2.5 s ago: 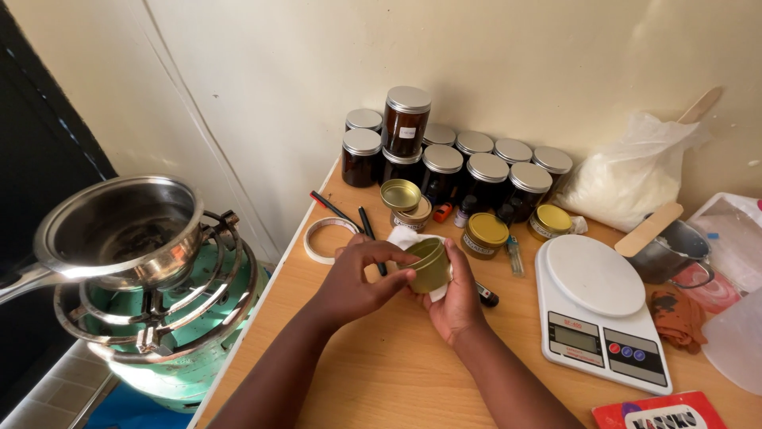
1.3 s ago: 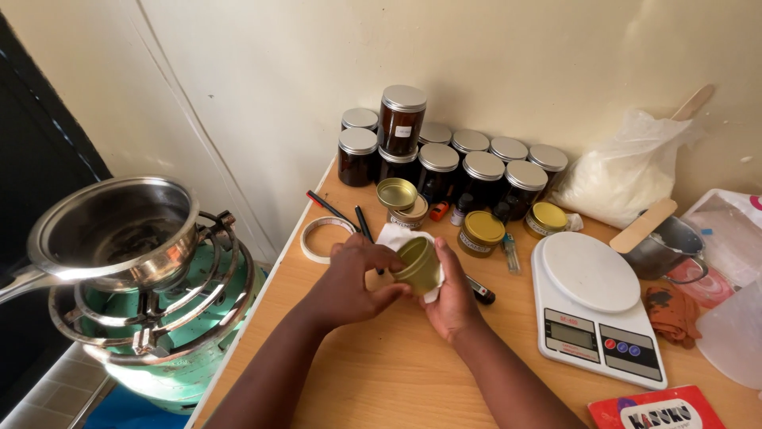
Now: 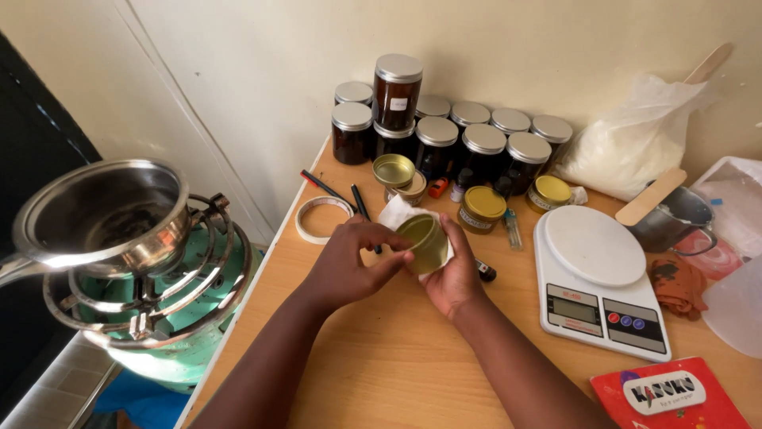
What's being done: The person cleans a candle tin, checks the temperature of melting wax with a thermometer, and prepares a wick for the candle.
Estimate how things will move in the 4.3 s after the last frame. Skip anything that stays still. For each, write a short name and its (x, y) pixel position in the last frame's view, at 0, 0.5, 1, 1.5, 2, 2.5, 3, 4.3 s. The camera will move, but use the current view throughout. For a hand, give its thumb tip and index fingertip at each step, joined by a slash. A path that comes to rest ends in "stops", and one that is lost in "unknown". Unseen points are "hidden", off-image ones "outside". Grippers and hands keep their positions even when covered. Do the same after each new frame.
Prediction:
white paper tissue: (402, 216) (385, 213) (445, 258) (417, 223) (423, 224) (421, 224) (394, 232) (410, 222)
left hand: (411, 253)/(413, 249) (383, 245)/(395, 245) (399, 249)/(415, 255) (410, 254)/(414, 246) (402, 252)/(420, 250) (412, 256)/(418, 249) (396, 245)/(403, 239) (405, 235)/(411, 238)
right hand: (443, 212)/(417, 218) (401, 251)/(379, 216) (447, 213)/(408, 229) (434, 222)/(420, 224) (442, 228)/(418, 212) (443, 218)/(429, 227) (389, 254)/(378, 234) (409, 240)/(405, 208)

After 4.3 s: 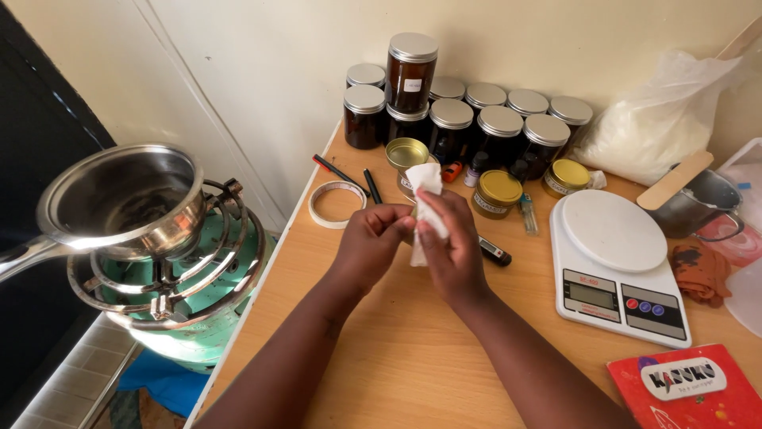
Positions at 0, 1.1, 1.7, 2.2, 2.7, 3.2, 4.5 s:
small gold candle tin: hidden (414, 216) (427, 233) (428, 231) (430, 229) (418, 234) (436, 227)
white paper tissue: (426, 205) (430, 209) (444, 219) (412, 212) (447, 228) (425, 237) (456, 222)
left hand: (421, 218)/(427, 222) (413, 228)/(424, 227) (427, 238)/(429, 243) (413, 227)/(419, 232) (433, 255)/(427, 255) (430, 254)/(431, 246) (439, 249)/(440, 257)
right hand: (426, 223)/(421, 191) (432, 222)/(428, 190) (446, 204)/(438, 209) (424, 226)/(411, 194) (456, 201)/(439, 213) (435, 218)/(417, 209) (463, 209)/(441, 204)

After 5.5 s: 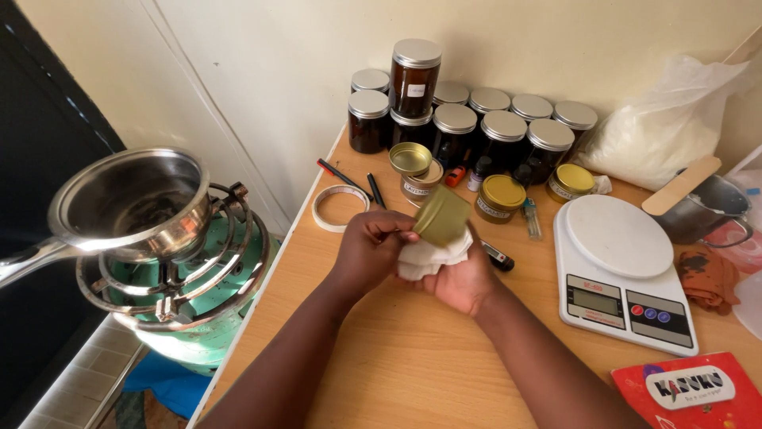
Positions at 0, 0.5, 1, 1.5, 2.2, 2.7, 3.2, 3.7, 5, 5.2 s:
small gold candle tin: (442, 216) (411, 212) (392, 212) (421, 266) stops
white paper tissue: (431, 254) (434, 228) (435, 212) (480, 203) (349, 230) (365, 234) (397, 229) (421, 227) (409, 223) (406, 230)
left hand: (407, 231)/(421, 231) (407, 238)/(418, 244) (391, 238)/(406, 245) (432, 250)/(429, 225) (319, 169)/(381, 150) (339, 172)/(397, 157) (338, 169)/(394, 160) (393, 213)/(406, 178) (413, 212)/(426, 180) (403, 225)/(419, 166)
right hand: (466, 197)/(428, 214) (464, 197)/(424, 211) (446, 211)/(433, 187) (493, 215)/(484, 195) (394, 259)/(399, 218) (392, 230)/(399, 215) (434, 201)/(437, 190) (466, 176)/(443, 189) (432, 205)/(453, 182) (416, 230)/(423, 199)

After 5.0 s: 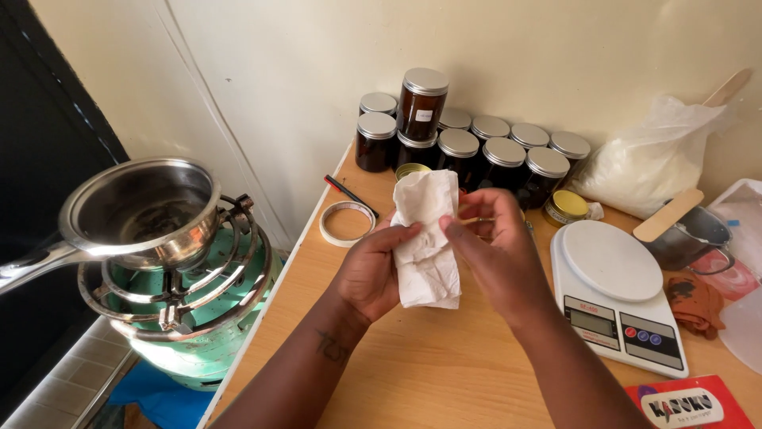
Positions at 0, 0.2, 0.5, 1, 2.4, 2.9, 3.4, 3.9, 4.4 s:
white paper tissue: (427, 238) (428, 244) (451, 247) (384, 207) (309, 280) stops
round gold tin lid: (411, 170) (411, 170) (411, 170) (411, 170) (411, 170) (402, 170) (432, 179) (432, 261) (409, 266)
left hand: (423, 229)/(434, 198) (415, 240)/(431, 185) (417, 228)/(443, 207) (361, 217)/(370, 209) (390, 249)/(358, 206) (390, 243)/(393, 226) (387, 241)/(392, 223) (413, 250)/(418, 239) (374, 221)/(399, 224)
right hand: (442, 223)/(462, 202) (427, 246)/(433, 216) (456, 232)/(447, 237) (465, 217)/(464, 189) (486, 199)/(487, 190) (406, 196)/(408, 188) (459, 193)/(456, 180) (457, 251)/(453, 247) (401, 281)/(407, 246)

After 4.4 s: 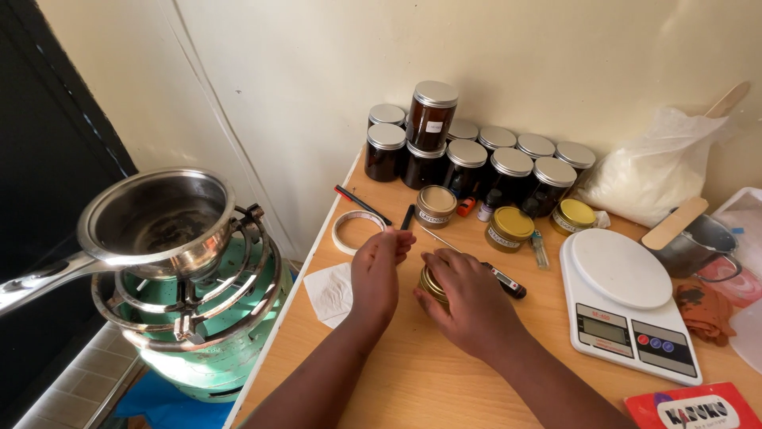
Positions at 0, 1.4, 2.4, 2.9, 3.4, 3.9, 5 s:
small gold candle tin: (431, 290) (463, 276) (465, 266) (462, 270) (458, 268) (463, 282) (443, 276)
white paper tissue: (330, 293) (330, 293) (330, 293) (330, 293) (330, 293) (330, 293) (494, 271)
round gold tin lid: (433, 278) (486, 271) (486, 259) (480, 261) (474, 260) (472, 260) (447, 264)
left hand: (392, 232)/(416, 235) (470, 312)/(467, 244) (466, 270)/(454, 264) (467, 270)/(455, 269) (466, 270)/(448, 266) (479, 311)/(450, 239) (454, 298)/(441, 262)
right hand: (418, 292)/(423, 257) (489, 236)/(462, 244) (506, 256)/(472, 228) (497, 260)/(467, 233) (493, 255)/(461, 229) (492, 234)/(453, 240) (503, 266)/(492, 266)

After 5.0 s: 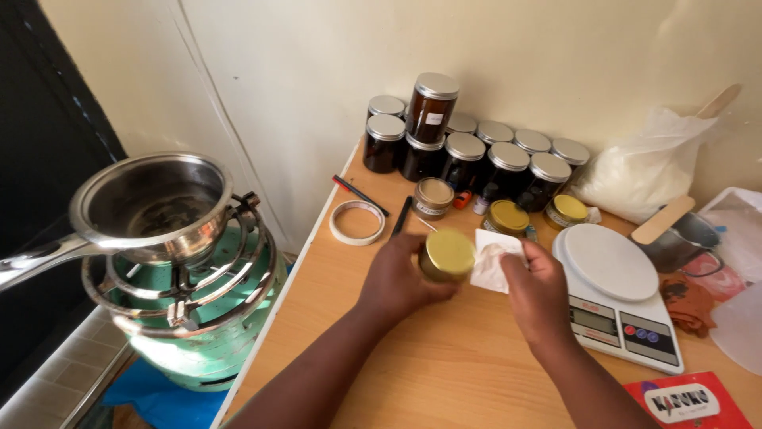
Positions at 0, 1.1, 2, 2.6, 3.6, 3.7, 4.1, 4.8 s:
small gold candle tin: (443, 266) (454, 301) (456, 299) hidden (459, 299) (458, 295) (456, 284) (442, 293)
white paper tissue: (495, 260) (537, 242) (458, 269) (449, 289) (367, 286) (348, 290) (348, 290) (417, 272)
round gold tin lid: (450, 251) (460, 287) (461, 290) (465, 279) (469, 278) (470, 276) (451, 264) (449, 273)
left hand: (453, 287)/(441, 252) (464, 327)/(445, 279) (462, 323)/(441, 288) (467, 318)/(449, 285) (374, 304)/(351, 280) (393, 293)/(365, 282) (458, 304)/(441, 239) (388, 311)/(381, 268)
right hand: (502, 257)/(491, 257) (542, 245)/(535, 236) (486, 301)/(451, 266) (473, 299)/(459, 265) (454, 306)/(461, 256) (458, 296)/(462, 254) (484, 283)/(464, 263) (492, 284)/(488, 257)

